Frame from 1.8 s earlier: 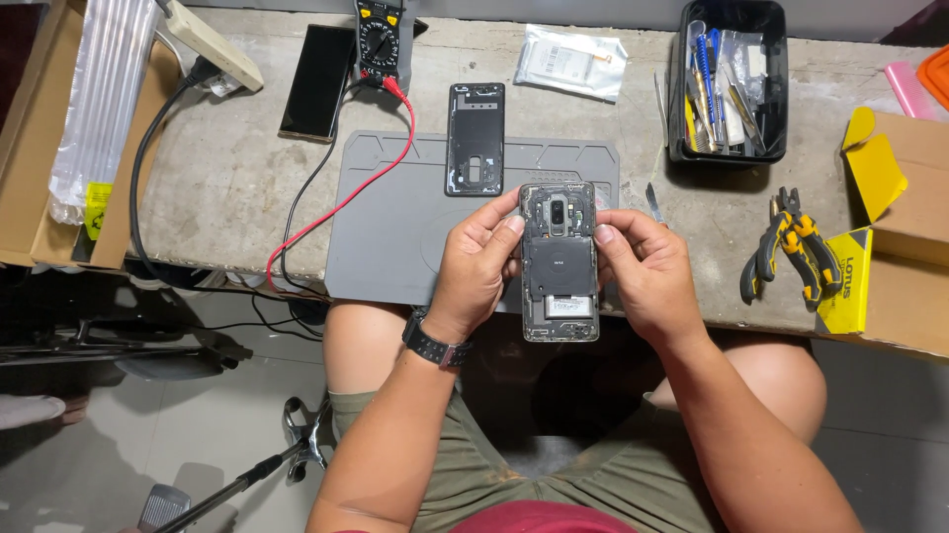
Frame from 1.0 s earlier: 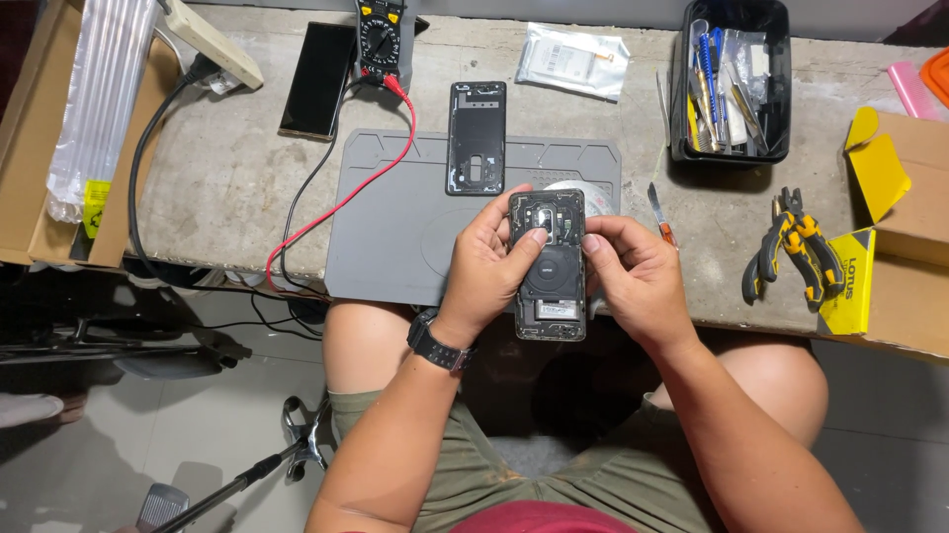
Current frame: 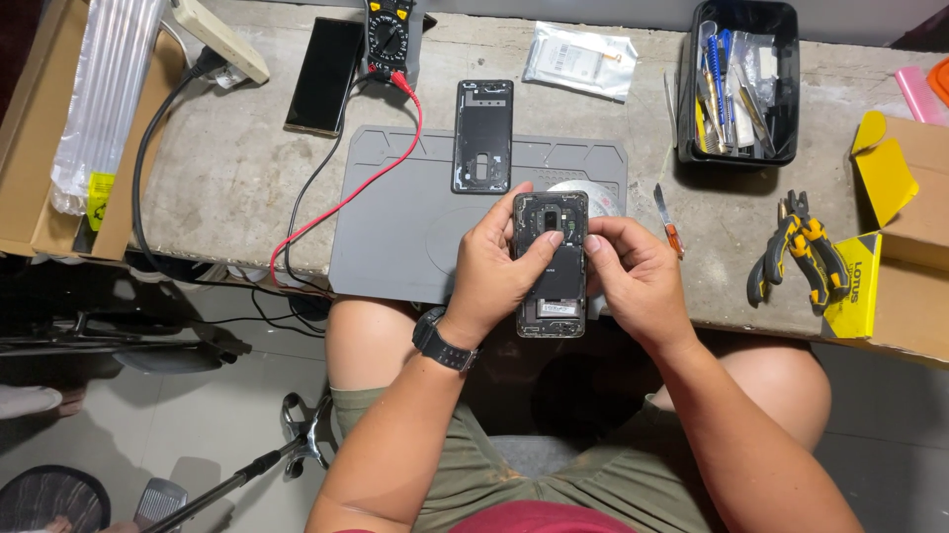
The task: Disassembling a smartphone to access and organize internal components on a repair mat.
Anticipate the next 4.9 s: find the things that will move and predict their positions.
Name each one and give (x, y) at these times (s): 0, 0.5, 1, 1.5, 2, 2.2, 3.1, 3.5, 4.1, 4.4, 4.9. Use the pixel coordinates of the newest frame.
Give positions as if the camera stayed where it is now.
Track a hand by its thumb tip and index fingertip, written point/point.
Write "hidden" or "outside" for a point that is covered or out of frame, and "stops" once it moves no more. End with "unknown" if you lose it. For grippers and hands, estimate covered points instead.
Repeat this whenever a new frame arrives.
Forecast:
left hand: (552, 236)/(526, 183) (537, 230)/(524, 188) (539, 231)/(527, 187) (542, 233)/(538, 192) (546, 233)/(537, 188) (547, 234)/(541, 190) stops
right hand: (587, 238)/(578, 227) (588, 234)/(578, 223) (590, 234)/(581, 219) (592, 238)/(589, 218) (598, 240)/(579, 219) (604, 239)/(586, 220) (598, 241)/(585, 223) (607, 239)/(592, 228) (606, 236)/(591, 224) (612, 229)/(594, 220) (606, 237)/(592, 222)

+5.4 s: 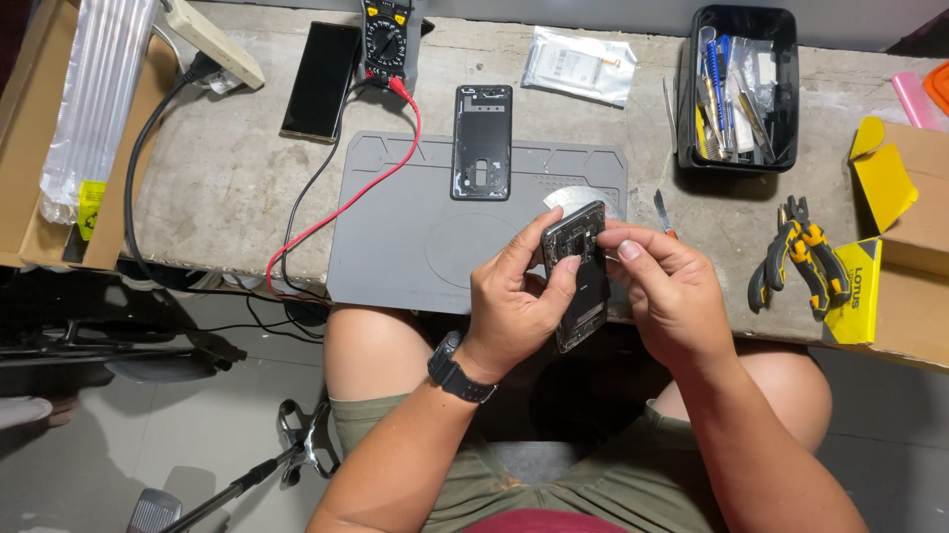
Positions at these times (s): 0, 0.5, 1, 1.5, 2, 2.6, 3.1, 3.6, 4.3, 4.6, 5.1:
opened smartphone with exposed internals: (578, 275) (574, 274) (502, 224) (418, 190) (404, 180) (411, 187) (461, 207) (490, 220) (502, 217) (501, 221) (479, 248)
black phone back cover: (482, 142) (482, 142) (482, 142) (482, 142) (472, 129) (494, 120) (521, 115) stops
clear plastic protractor: (583, 198) (583, 198) (583, 198) (583, 198) (583, 198) hidden hidden (579, 200) (618, 205) stops
left hand: (565, 261)/(553, 214) (562, 250)/(547, 203) (455, 200)/(437, 178) (370, 191)/(341, 172) (354, 189)/(335, 169) (358, 191)/(341, 167) (411, 193)/(391, 164) (453, 209)/(430, 167) (465, 210)/(443, 169) (457, 210)/(434, 161) (457, 283)/(453, 202)
right hand: (621, 243)/(604, 234) (616, 241)/(611, 213) (620, 236)/(612, 209) (528, 230)/(522, 208) (480, 195)/(462, 138) (540, 173)/(516, 147) (559, 195)/(540, 170) (583, 217)/(584, 187) (533, 274)/(552, 201) (540, 267)/(548, 199) (523, 297)/(533, 204)

